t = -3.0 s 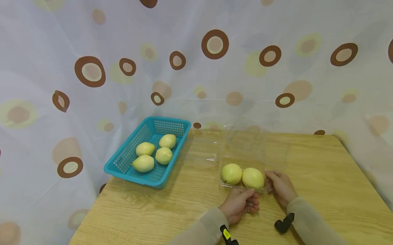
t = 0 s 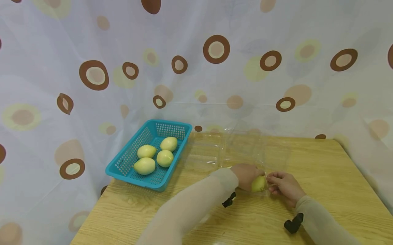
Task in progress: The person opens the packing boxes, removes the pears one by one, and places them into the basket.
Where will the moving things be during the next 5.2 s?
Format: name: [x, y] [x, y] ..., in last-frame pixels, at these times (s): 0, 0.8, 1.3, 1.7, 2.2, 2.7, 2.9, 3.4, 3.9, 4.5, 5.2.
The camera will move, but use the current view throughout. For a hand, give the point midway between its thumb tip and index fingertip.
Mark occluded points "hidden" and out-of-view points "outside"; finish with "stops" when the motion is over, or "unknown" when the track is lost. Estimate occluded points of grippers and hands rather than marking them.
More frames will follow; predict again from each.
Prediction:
yellow pear: [257, 182] [255, 173] [241, 163] [224, 153] [201, 146] [173, 145] [166, 147] [162, 152] [163, 157] [164, 164] [165, 164]
left hand: [263, 180] [258, 170] [244, 160] [229, 152] [208, 146] [183, 143] [175, 144] [170, 152] [171, 156] [173, 159] [175, 157]

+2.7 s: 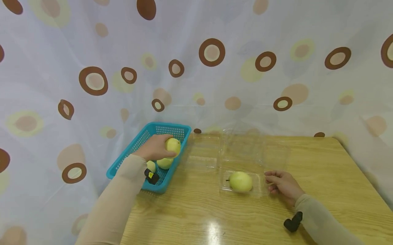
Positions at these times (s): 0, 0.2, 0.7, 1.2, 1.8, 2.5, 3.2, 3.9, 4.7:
yellow pear: [173, 147] [166, 148] [162, 154] [163, 159] [164, 165] stops
left hand: [182, 144] [175, 146] [170, 153] [171, 158] [173, 161] [175, 158] [194, 143] [240, 166] [248, 178]

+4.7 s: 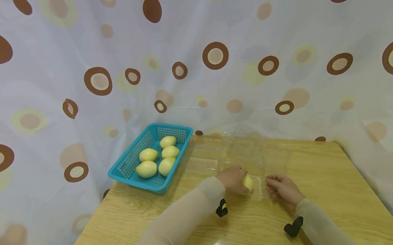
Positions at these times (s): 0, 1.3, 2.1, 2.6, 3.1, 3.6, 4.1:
yellow pear: [245, 183] [246, 182] [245, 181] [246, 180] [245, 176] [231, 163] [205, 148]
left hand: [250, 181] [248, 182] [249, 179] [249, 178] [248, 174] [236, 161] [212, 147]

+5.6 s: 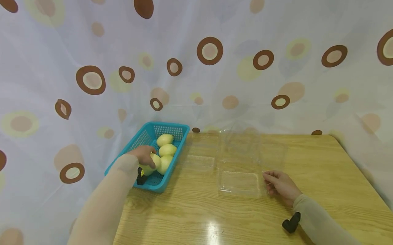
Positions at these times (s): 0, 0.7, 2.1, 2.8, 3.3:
yellow pear: [153, 161] [151, 167] [146, 176] stops
clear plastic clamshell box: [241, 168] [241, 168] [242, 169] [243, 175] [243, 178]
left hand: [162, 158] [159, 166] [207, 159] [228, 186] unknown
right hand: [265, 172] [264, 172] [266, 173] [268, 179] [267, 183]

